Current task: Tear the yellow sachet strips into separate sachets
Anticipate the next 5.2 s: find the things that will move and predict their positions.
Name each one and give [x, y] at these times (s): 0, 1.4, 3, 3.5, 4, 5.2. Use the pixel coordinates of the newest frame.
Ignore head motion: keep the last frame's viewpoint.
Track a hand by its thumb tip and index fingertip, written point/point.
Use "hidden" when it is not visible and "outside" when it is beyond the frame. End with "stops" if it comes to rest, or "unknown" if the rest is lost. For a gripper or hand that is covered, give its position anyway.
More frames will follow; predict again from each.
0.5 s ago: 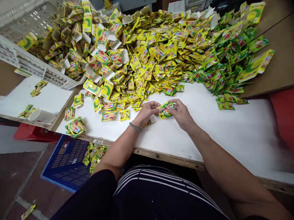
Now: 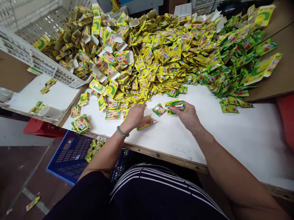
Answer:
small yellow-green carton: [146, 123] [159, 124] [155, 128] [153, 129] [155, 124] [155, 124]
bunch of yellow and green sachets: [175, 106] [168, 111] [156, 116] [157, 116] hidden hidden
left hand: [153, 119]/[148, 110] [166, 117]/[164, 113] [162, 118]/[156, 108] [160, 116]/[158, 111] [159, 116]/[158, 110] [161, 111]/[159, 107]

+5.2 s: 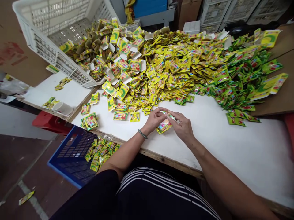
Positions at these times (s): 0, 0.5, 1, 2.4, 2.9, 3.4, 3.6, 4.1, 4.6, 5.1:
small yellow-green carton: [164, 126] [131, 129] [92, 119] [99, 121] stops
small yellow-green carton: [120, 116] [120, 116] [120, 116] hidden [122, 119] [137, 119] [158, 124] [166, 126] stops
green sachet: hidden [165, 122] [170, 124] [175, 122] [173, 124] [175, 119] [179, 113] [181, 113] [180, 114] [179, 114]
yellow sachet: [135, 117] [135, 117] [135, 117] [166, 123] [166, 125] [167, 119] [169, 113] [172, 117] [169, 116] [169, 117]
left hand: [170, 116]/[167, 112] [138, 123]/[136, 122] [98, 112]/[96, 110] [131, 121]/[134, 114] [119, 122]/[123, 114] [140, 125]/[137, 120] [165, 126]/[163, 119] [176, 123]/[175, 118] [172, 121]/[171, 116] [173, 122]/[172, 118]
right hand: [169, 117]/[165, 113] [166, 122]/[162, 122] [167, 125]/[169, 121] [171, 120]/[173, 122] [169, 123]/[172, 123] [171, 117]/[173, 118] [176, 111]/[178, 112] [180, 111]/[179, 112] [174, 113]/[176, 113] [174, 113]/[177, 116]

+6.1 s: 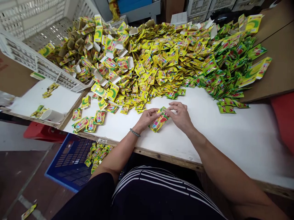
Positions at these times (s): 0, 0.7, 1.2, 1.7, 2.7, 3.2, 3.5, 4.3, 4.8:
small yellow-green carton: [158, 123] [156, 118] [158, 118] [155, 120] [151, 124] [89, 128] hidden hidden hidden
small yellow-green carton: [113, 92] [113, 92] [113, 92] [113, 92] [113, 92] [113, 92] [113, 92] [142, 108] [141, 105]
small yellow-green carton: [112, 108] [112, 108] [112, 108] [112, 108] [112, 108] [112, 108] [111, 111] [146, 117] [147, 117]
small yellow-green carton: [102, 104] [102, 104] [102, 104] [102, 104] [102, 104] [102, 104] [103, 107] [117, 107] [117, 107]
left hand: [162, 115]/[162, 113] [157, 108]/[154, 104] [158, 111]/[157, 107] [159, 110]/[155, 108] [154, 113]/[152, 112] [98, 117]/[91, 110] [115, 116]/[112, 106] [142, 115]/[142, 104] [142, 103]/[141, 98]
right hand: [163, 109]/[163, 113] [160, 112]/[163, 106] [162, 111]/[163, 106] [159, 114]/[160, 113] [157, 119]/[156, 116] [162, 118]/[163, 118] [162, 118]/[163, 118] [171, 110]/[168, 105] [171, 98]/[170, 93]

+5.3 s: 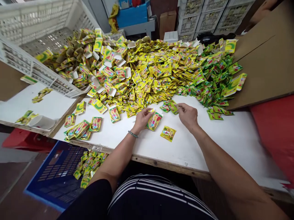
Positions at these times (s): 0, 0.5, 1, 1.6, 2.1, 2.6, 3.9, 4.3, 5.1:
small yellow-green carton: [154, 120] [158, 123] [157, 124] [157, 125] [154, 124] [156, 127] [158, 128] [156, 125] [156, 128]
yellow sachet: [168, 133] [168, 133] [168, 133] [168, 133] [173, 120] [167, 116] [162, 118] hidden hidden
green sachet: [174, 108] [173, 109] [167, 113] [164, 116] [160, 116] [162, 119] hidden hidden hidden
left hand: [157, 114]/[153, 111] [161, 120]/[157, 115] [160, 118]/[158, 115] [162, 119]/[158, 115] [160, 119]/[154, 115] [163, 121]/[159, 117] [164, 122]/[161, 118] [161, 116]/[158, 112] [156, 119]/[158, 115]
right hand: [177, 107]/[174, 106] [175, 106]/[178, 109] [170, 111]/[172, 113] [166, 114]/[167, 115] [168, 119]/[173, 118] [165, 113]/[169, 114] [164, 118]/[162, 109] [163, 116]/[165, 106] [162, 120]/[161, 122]

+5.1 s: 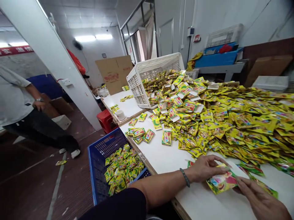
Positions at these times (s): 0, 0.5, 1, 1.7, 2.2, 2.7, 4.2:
small yellow-green carton: [222, 182] [226, 186] [225, 185] [239, 179] [235, 175] [234, 176] [156, 131]
green sachet: [266, 189] [266, 189] [266, 189] [266, 189] [266, 189] [266, 189] [245, 185]
left hand: [234, 173]/[233, 168] [232, 176]/[222, 164] [232, 174]/[223, 169] [238, 169]/[235, 167] [232, 162]/[230, 161] [234, 162]/[225, 157] [156, 120]/[155, 123]

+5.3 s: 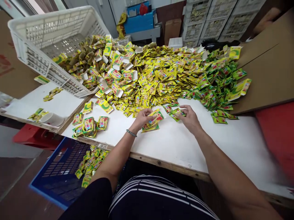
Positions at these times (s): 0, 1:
small yellow-green carton: [153, 119] [155, 128]
green sachet: [177, 114] [163, 120]
left hand: [158, 116]/[153, 114] [162, 122]/[159, 118]
right hand: [175, 113]/[178, 108] [162, 116]/[163, 120]

